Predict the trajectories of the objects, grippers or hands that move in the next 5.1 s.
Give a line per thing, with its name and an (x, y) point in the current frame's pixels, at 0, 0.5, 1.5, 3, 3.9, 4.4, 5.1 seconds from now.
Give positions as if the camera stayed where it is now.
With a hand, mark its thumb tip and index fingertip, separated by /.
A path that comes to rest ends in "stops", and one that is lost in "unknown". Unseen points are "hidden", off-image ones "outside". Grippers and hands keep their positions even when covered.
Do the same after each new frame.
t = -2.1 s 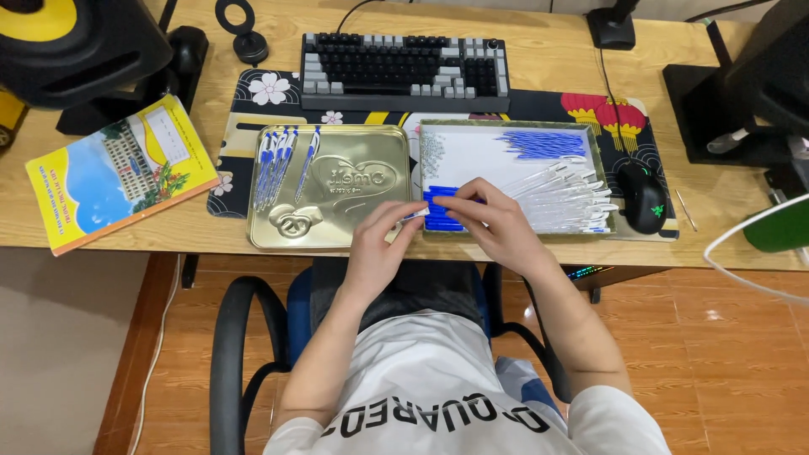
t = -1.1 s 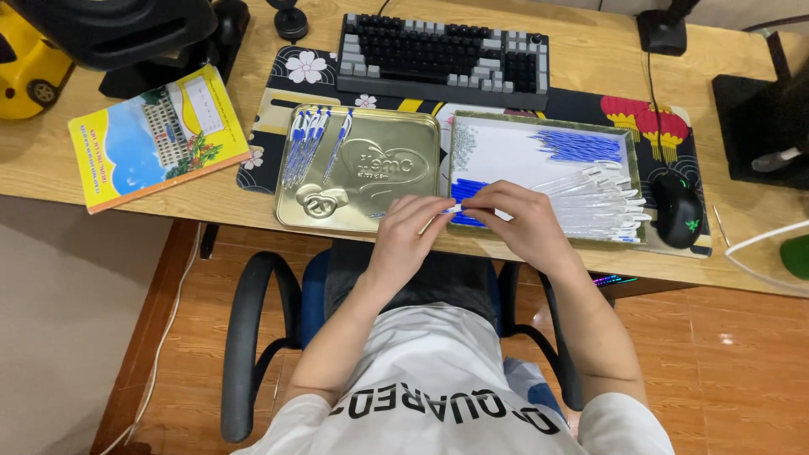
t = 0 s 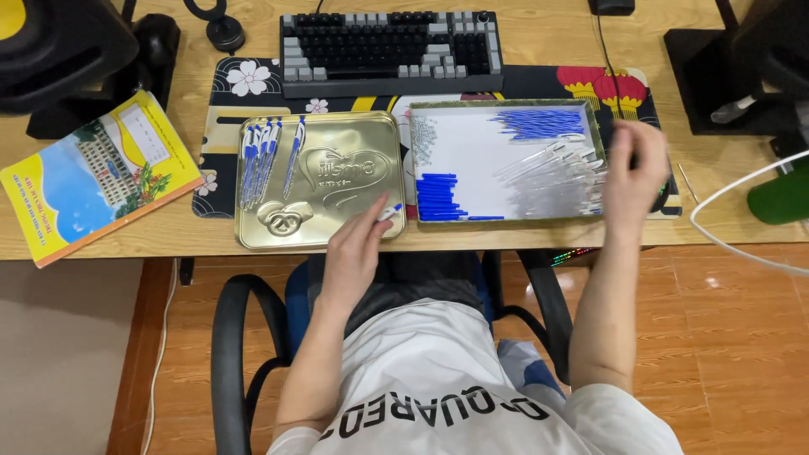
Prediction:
white and clear pen with blue button: (383, 217) (371, 211) hidden (304, 138) hidden hidden hidden
black computer mouse: (650, 181) (653, 153) (639, 153) (633, 167) stops
left hand: (382, 226)/(385, 196) (370, 220)/(371, 188) outside (323, 139)/(307, 134) (338, 164)/(336, 164) (383, 191)/(385, 191) (393, 206)/(397, 205)
right hand: (626, 131)/(616, 125) (639, 158)/(661, 134) (626, 158)/(648, 131) (501, 166)/(493, 153) (521, 176)/(517, 170) (523, 171)/(518, 168) (527, 171)/(523, 168)

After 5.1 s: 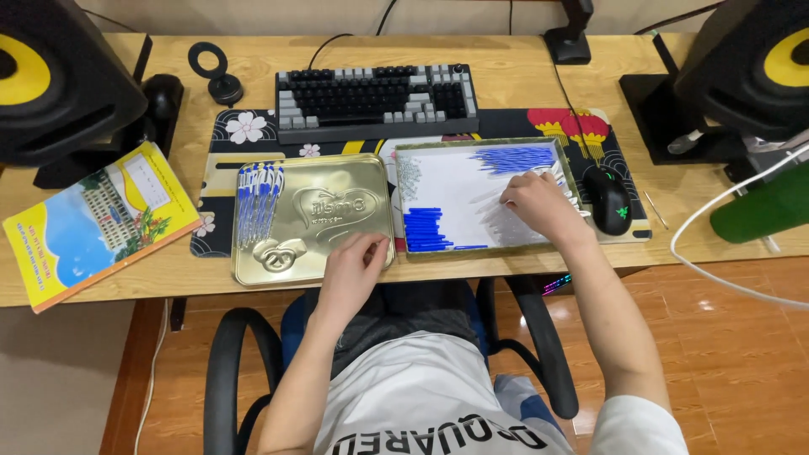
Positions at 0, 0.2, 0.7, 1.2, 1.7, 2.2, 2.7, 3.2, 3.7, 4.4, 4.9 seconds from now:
clear pen barrel with white clip: hidden hidden (417, 294) (373, 263) (347, 331) (299, 301) (332, 243) (343, 246) (386, 275) (396, 285) (402, 302)
left hand: (384, 243)/(388, 242) (393, 257)/(396, 254) (411, 253)/(436, 264) (384, 259)/(389, 238) (394, 309)/(387, 290) (332, 433)/outside (355, 339)/(334, 362) (370, 240)/(368, 209) (405, 270)/(407, 264) (410, 283)/(414, 277) (419, 297)/(421, 296)
right hand: (508, 207)/(504, 204) (497, 211)/(494, 208) (420, 299)/(411, 301) (467, 204)/(465, 201) (423, 200)/(418, 197) (419, 203)/(419, 201) (406, 202)/(407, 196) (416, 207)/(416, 201) (409, 257)/(408, 258) (415, 277)/(412, 281) (429, 295)/(422, 289)

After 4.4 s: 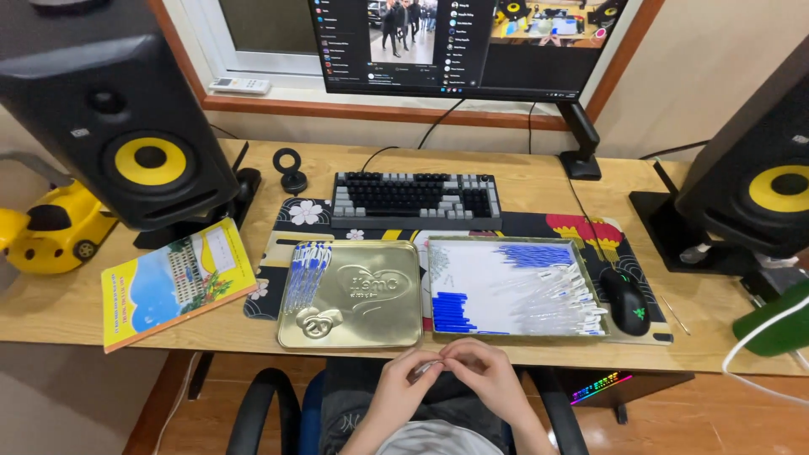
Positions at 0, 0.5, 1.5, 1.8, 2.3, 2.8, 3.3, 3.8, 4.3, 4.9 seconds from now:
clear pen barrel with white clip: (426, 367) (431, 386) (433, 408) (430, 397) (443, 356) (450, 331) (442, 331) (457, 337) (448, 340) (448, 337)
thin blue ink refill: hidden hidden hidden hidden hidden hidden (540, 282) (502, 291) (490, 310) (496, 320)
left hand: (440, 365)/(444, 361) (447, 382)/(449, 381) (450, 407)/(454, 404) (450, 395)/(452, 387) (458, 359)/(464, 350) (468, 326)/(475, 319) (462, 327)/(463, 319) (471, 336)/(475, 325) (463, 337)/(464, 328) (459, 334)/(461, 326)
right hand: (446, 359)/(443, 363) (458, 379)/(452, 373) outside (459, 392)/(454, 389) (496, 328)/(491, 322) (532, 259)/(530, 258) (533, 253)/(530, 237) (487, 318)/(483, 313) (471, 325)/(470, 321) (469, 327)/(464, 329)

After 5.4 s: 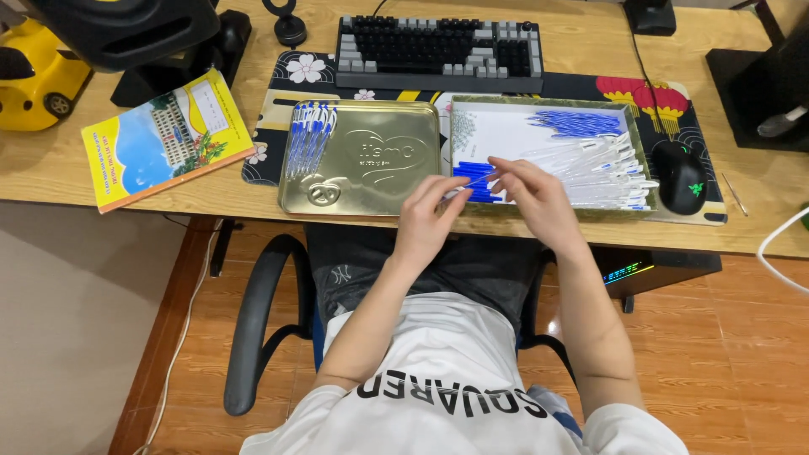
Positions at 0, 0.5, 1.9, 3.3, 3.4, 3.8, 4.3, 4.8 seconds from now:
clear pen barrel with white clip: (450, 195) (445, 194) (463, 197) hidden hidden (470, 194) (451, 185) (476, 205)
short blue pen plunger: hidden hidden (497, 178) hidden hidden hidden (472, 170) (495, 184)
left hand: (468, 194)/(470, 181) (461, 190)/(463, 180) (470, 198)/(475, 183) (473, 203)/(481, 194) (475, 205)/(483, 196) (476, 198)/(480, 179) (459, 192)/(446, 185) (485, 211)/(472, 200)
right hand: (499, 177)/(485, 168) (493, 165)/(489, 159) (481, 187)/(488, 177) (472, 200)/(478, 149) (466, 209)/(470, 151) (502, 188)/(495, 140) (485, 183)/(492, 216) (515, 182)/(525, 134)

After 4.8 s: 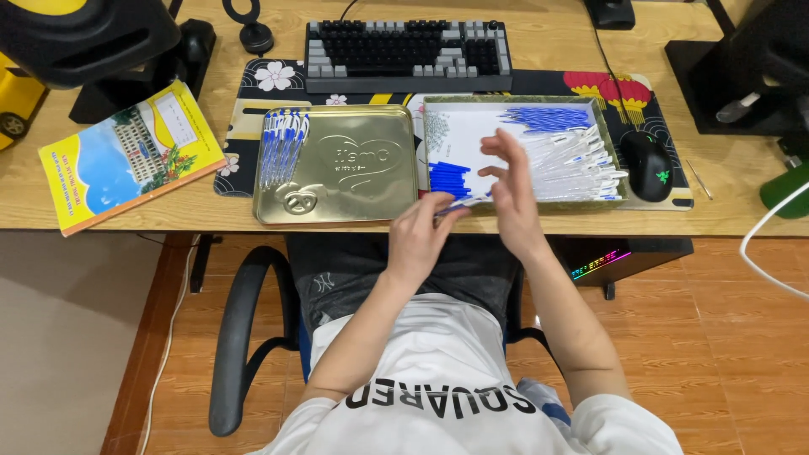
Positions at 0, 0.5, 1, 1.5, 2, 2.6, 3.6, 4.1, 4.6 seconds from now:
clear pen barrel with white clip: (455, 206) (465, 208) (363, 141) (295, 127) hidden hidden hidden hidden hidden
clear pen barrel with white clip: hidden hidden hidden hidden hidden (424, 166) (413, 171) (424, 170) (432, 184)
short blue pen plunger: (472, 184) (495, 197) (373, 119) hidden hidden hidden hidden hidden hidden
left hand: (465, 211)/(451, 201) (472, 216)/(458, 210) (372, 148)/(361, 156) (306, 139)/(295, 136) (396, 153)/(390, 158) (427, 176)/(435, 176) (419, 177)/(415, 165) (429, 177)/(427, 167) (440, 187)/(440, 184)
right hand: (491, 181)/(498, 133) (511, 181)/(520, 127) (535, 156)/(555, 110) (529, 163)/(528, 157) (520, 166)/(521, 164) (454, 199)/(446, 194) (465, 153)/(456, 148) (458, 165)/(456, 159) (452, 184)/(449, 176)

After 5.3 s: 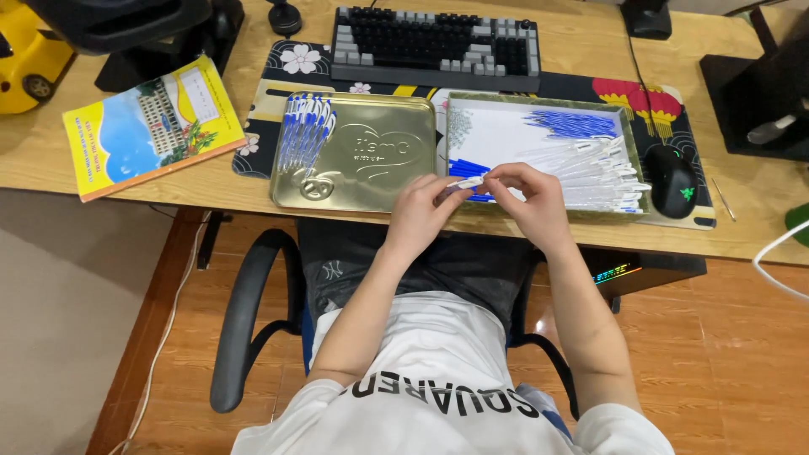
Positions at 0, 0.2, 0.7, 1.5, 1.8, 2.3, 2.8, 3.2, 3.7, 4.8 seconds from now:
clear pen barrel with white clip: (458, 187) (456, 187) (453, 177) (441, 164) (434, 166) (437, 168) (433, 165) (425, 172) (424, 165) (440, 170)
left hand: (468, 192)/(463, 180) (468, 194)/(460, 180) (466, 185)/(462, 170) (448, 167)/(449, 154) (437, 168)/(440, 161) (440, 172)/(443, 166) (437, 171)/(439, 155) (436, 171)/(440, 157) (430, 168)/(432, 153) (438, 175)/(448, 164)
right hand: (486, 184)/(484, 176) (486, 181)/(478, 175) (580, 155)/(577, 157) (533, 132)/(530, 130) (571, 124)/(563, 126) (574, 102)/(576, 103) (520, 126)/(514, 121) (497, 130)/(491, 127) (475, 150)/(470, 145) (483, 160)/(476, 157)

